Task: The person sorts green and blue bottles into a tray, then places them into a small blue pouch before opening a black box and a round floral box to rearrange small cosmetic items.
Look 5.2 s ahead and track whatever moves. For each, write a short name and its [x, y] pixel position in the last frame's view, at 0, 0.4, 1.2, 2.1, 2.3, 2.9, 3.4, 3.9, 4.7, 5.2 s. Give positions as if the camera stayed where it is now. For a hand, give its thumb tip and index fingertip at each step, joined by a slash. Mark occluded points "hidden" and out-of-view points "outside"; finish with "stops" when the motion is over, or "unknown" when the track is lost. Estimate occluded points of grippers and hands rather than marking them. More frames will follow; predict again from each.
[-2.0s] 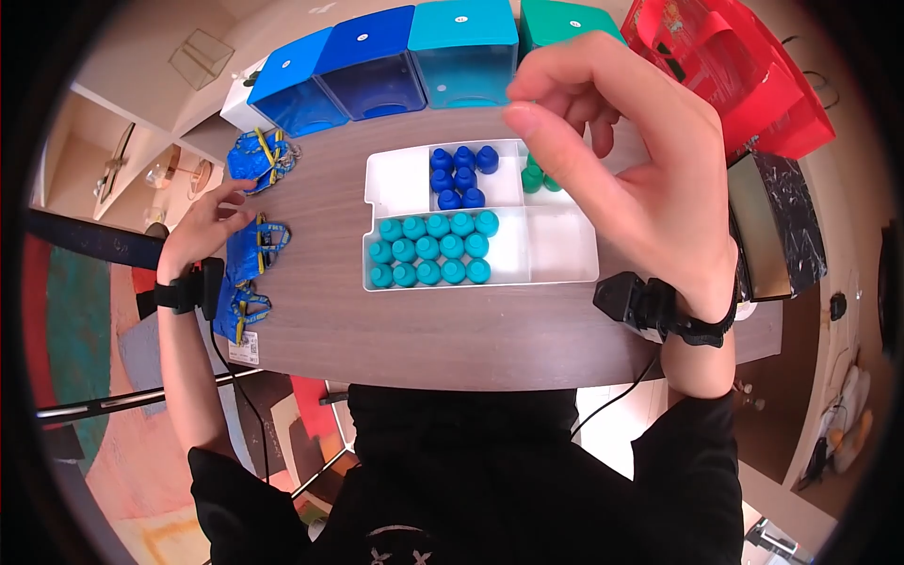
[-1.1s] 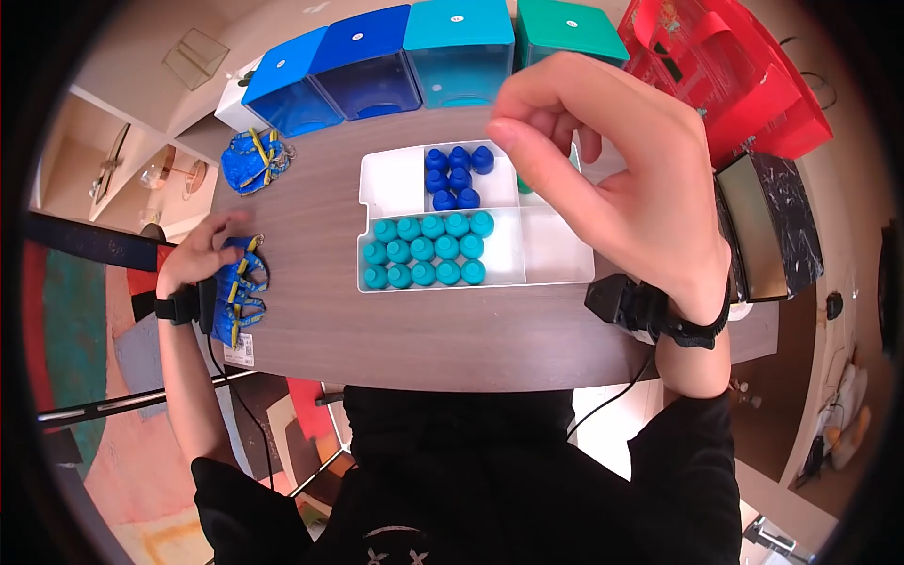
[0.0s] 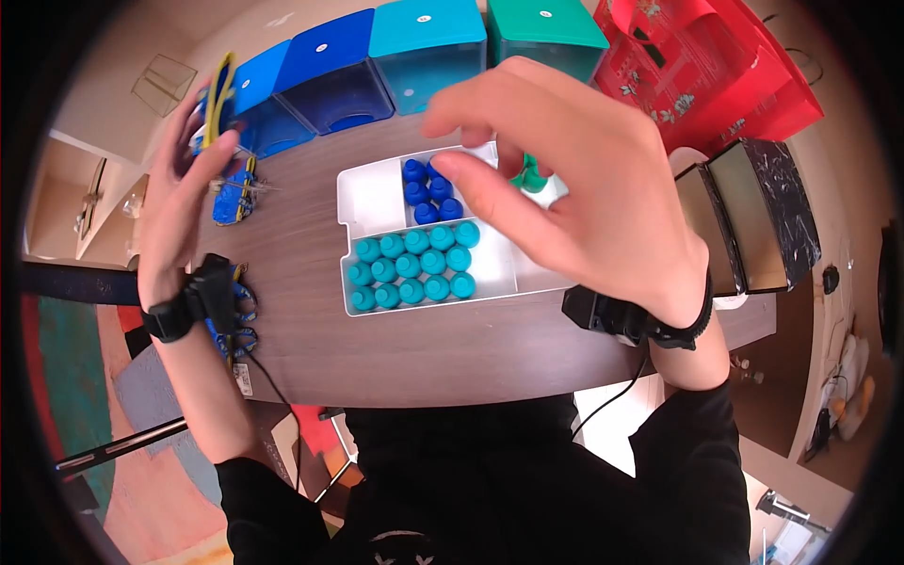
small blue pouch with yellow zipper: [216, 110] [425, 104] [426, 142] [341, 105] [348, 101] [362, 115] [368, 121] [372, 123] [382, 129] [386, 132]
small teal bottle: [462, 285] [462, 285] [462, 285] [462, 285] [462, 285] [464, 285] [461, 286] [459, 287] [456, 273] [454, 238]
small teal bottle: [458, 258] [458, 258] [458, 258] [458, 258] hidden hidden hidden hidden hidden [456, 194]
left hand: [233, 136]/[217, 84] [441, 149]/[444, 47] [419, 171]/[454, 77] [321, 121]/[321, 68] [335, 119]/[336, 64] [358, 131]/[371, 66] [366, 135]/[379, 72] [374, 139]/[386, 75] [386, 145]/[392, 69] [389, 145]/[400, 82]
right hand: [468, 166]/[450, 134] [473, 160]/[444, 112] [442, 238]/[439, 174] [484, 277]/[448, 247] [480, 282]/[445, 259] [485, 281]/[466, 264] [483, 286]/[459, 264] [473, 282]/[458, 266] [474, 253]/[465, 246] [486, 233]/[473, 209]

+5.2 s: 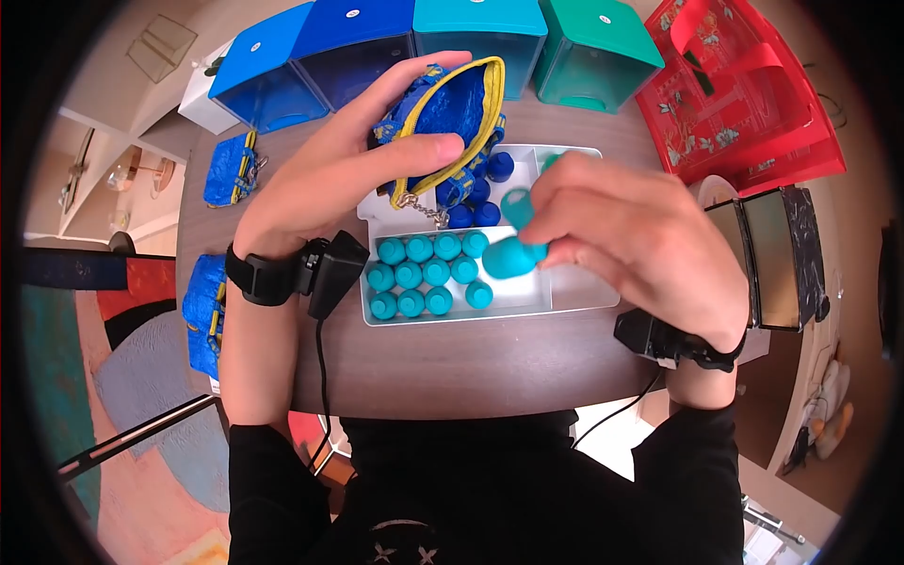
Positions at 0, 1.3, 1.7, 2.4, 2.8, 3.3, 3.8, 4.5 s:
small blue pouch with yellow zipper: [445, 124] [455, 159] [473, 177] [441, 122] [458, 101] [454, 123] [445, 157] [453, 167]
small teal bottle: [511, 257] [488, 187] [464, 178] [431, 166] [464, 95] [456, 103] [405, 170] [436, 166]
small teal bottle: [518, 208] [511, 139] [480, 131] [443, 125] [428, 123] [432, 137] [425, 159] [416, 193]
small teal bottle: [500, 240] [500, 240] [500, 240] [500, 240] [515, 199] [532, 186] [561, 143] [512, 180]
left hand: [462, 144]/[465, 66] [474, 133]/[492, 104] [501, 166]/[514, 120] [387, 74]/[443, 83] [395, 83]/[442, 82] [386, 88]/[448, 84] [397, 91]/[457, 87] [414, 99]/[467, 101]
right hand: [554, 259]/[550, 234] [539, 213]/[542, 176] [527, 211]/[525, 182] [540, 209]/[541, 189] [521, 213]/[546, 202] [539, 201]/[558, 179] [564, 173]/[578, 112] [528, 199]/[527, 147]

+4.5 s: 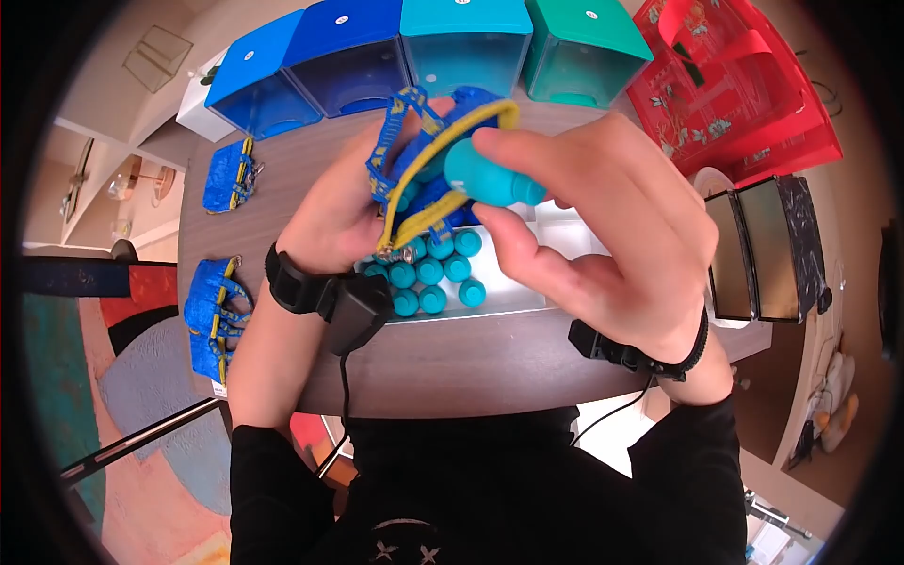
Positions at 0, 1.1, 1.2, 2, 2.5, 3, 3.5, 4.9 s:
small blue pouch with yellow zipper: [441, 167] [471, 142] [473, 141] [471, 146] [484, 163] [484, 179] [483, 190] [417, 112]
small teal bottle: [424, 167] hidden hidden [487, 180] hidden hidden hidden hidden
small teal bottle: [490, 175] [540, 120] [544, 111] [524, 138] [529, 144] [535, 150] hidden [426, 80]
left hand: [399, 102]/[453, 102] [424, 122]/[468, 95] [425, 121]/[469, 96] [420, 112]/[476, 104] [438, 118]/[495, 113] [430, 131]/[491, 128] [430, 112]/[499, 126] [365, 96]/[436, 90]
right hand: [510, 194]/[502, 142] [537, 150]/[556, 122] [548, 136]/[558, 115] [524, 158]/[539, 126] [526, 173]/[532, 142] [540, 179]/[540, 139] [537, 186]/[530, 153] [585, 183]/[578, 164]

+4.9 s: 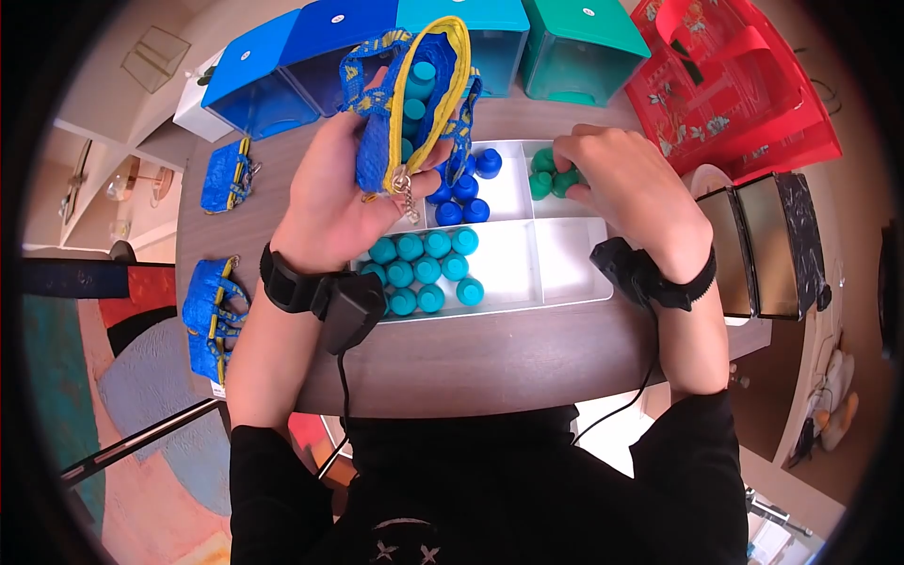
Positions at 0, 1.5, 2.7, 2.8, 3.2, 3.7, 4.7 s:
small dark blue bottle: [487, 162] [487, 162] [490, 185] stops
left hand: [360, 94]/[430, 88] [370, 86]/[439, 83] [367, 91]/[422, 69] [365, 91]/[422, 68] [366, 89]/[426, 73] [369, 88]/[429, 78] [369, 86]/[435, 83]
right hand: [582, 180]/[575, 162] [514, 196]/[489, 175] [513, 187]/[494, 165] [512, 187]/[493, 161] [507, 203]/[490, 164] [507, 197]/[490, 162] [509, 204]/[491, 163]

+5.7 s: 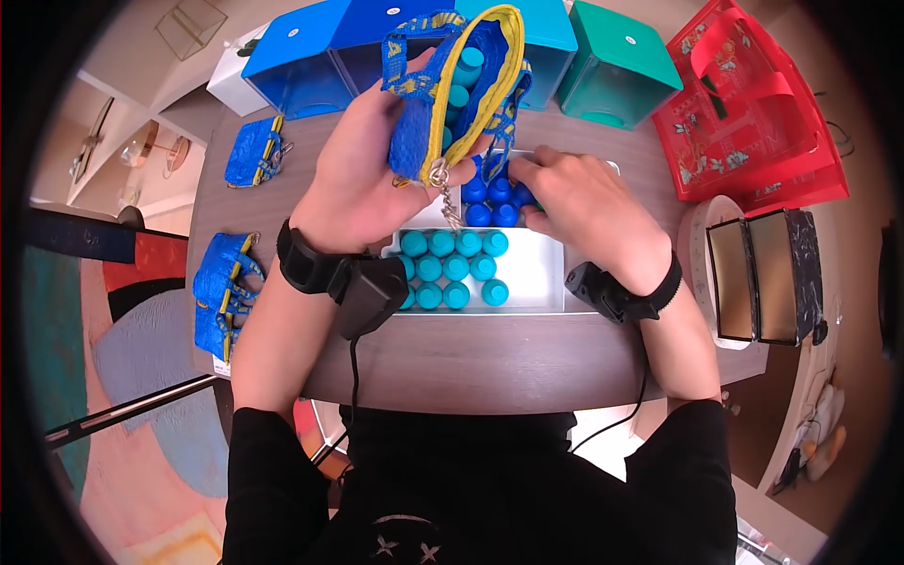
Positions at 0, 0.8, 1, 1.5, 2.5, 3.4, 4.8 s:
small blue pouch with yellow zipper: [452, 99] [470, 123] [493, 146] [490, 149] [492, 143] [484, 123] [474, 152]
small teal bottle: [469, 65] [492, 88] hidden hidden hidden hidden hidden
small dark blue bottle: [523, 195] [573, 99] [573, 133] [537, 155] [518, 153] [485, 132] [473, 165]
small green bottle: [531, 210] [615, 147] [599, 172] [583, 186] [587, 189] [613, 213] [568, 112]
left hand: [402, 61]/[474, 70] [423, 75]/[489, 80] [463, 76]/[503, 88] [465, 85]/[508, 100] [469, 84]/[520, 106] [446, 91]/[497, 83] [445, 78]/[515, 99]
right hand: [533, 210]/[519, 173] [592, 136]/[581, 77] [589, 161]/[579, 109] [559, 182]/[543, 123] [557, 185]/[526, 126] [599, 207]/[559, 136] [574, 133]/[577, 81]

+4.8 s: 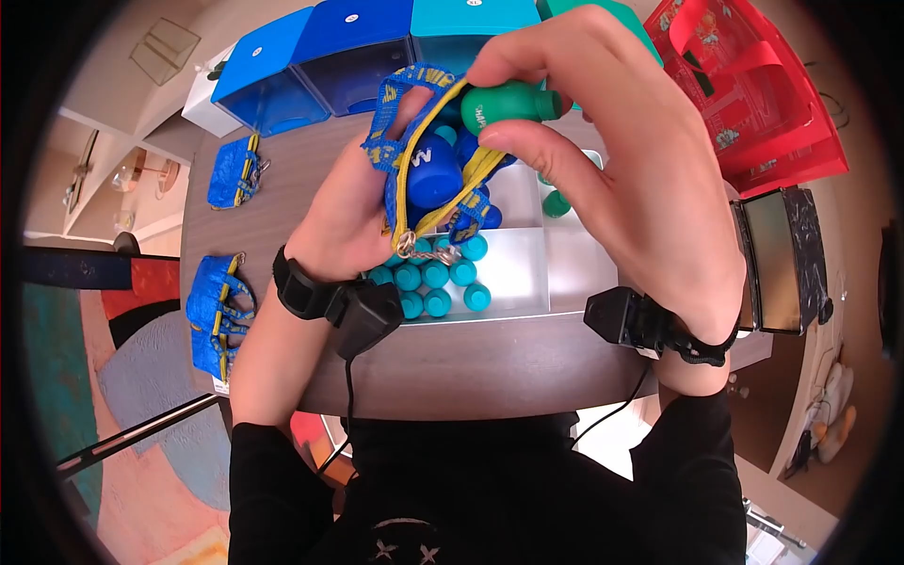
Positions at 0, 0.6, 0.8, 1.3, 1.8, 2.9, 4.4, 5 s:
small blue pouch with yellow zipper: [431, 158] [428, 164] [434, 160] [440, 155] [433, 148] [431, 144] [437, 114] [435, 118]
small dark blue bottle: [431, 172] [417, 182] [425, 176] [445, 172] [442, 155] [434, 158] [466, 111] [461, 119]
small green bottle: [508, 107] [499, 100] [482, 111] [470, 108] [465, 90] [451, 102] [466, 65] [448, 73]
left hand: [392, 85]/[471, 97] [380, 96]/[457, 104] [375, 89]/[465, 93] [392, 81]/[484, 95] [384, 86]/[464, 85] [390, 76]/[462, 86] [418, 168]/[438, 55] [420, 175]/[438, 53]
right hand: [522, 129]/[512, 70] [519, 139]/[521, 96] [511, 139]/[514, 102] [478, 137]/[499, 105] [472, 181]/[473, 125] [477, 150]/[480, 129] [539, 143]/[550, 131] [552, 133]/[565, 121]

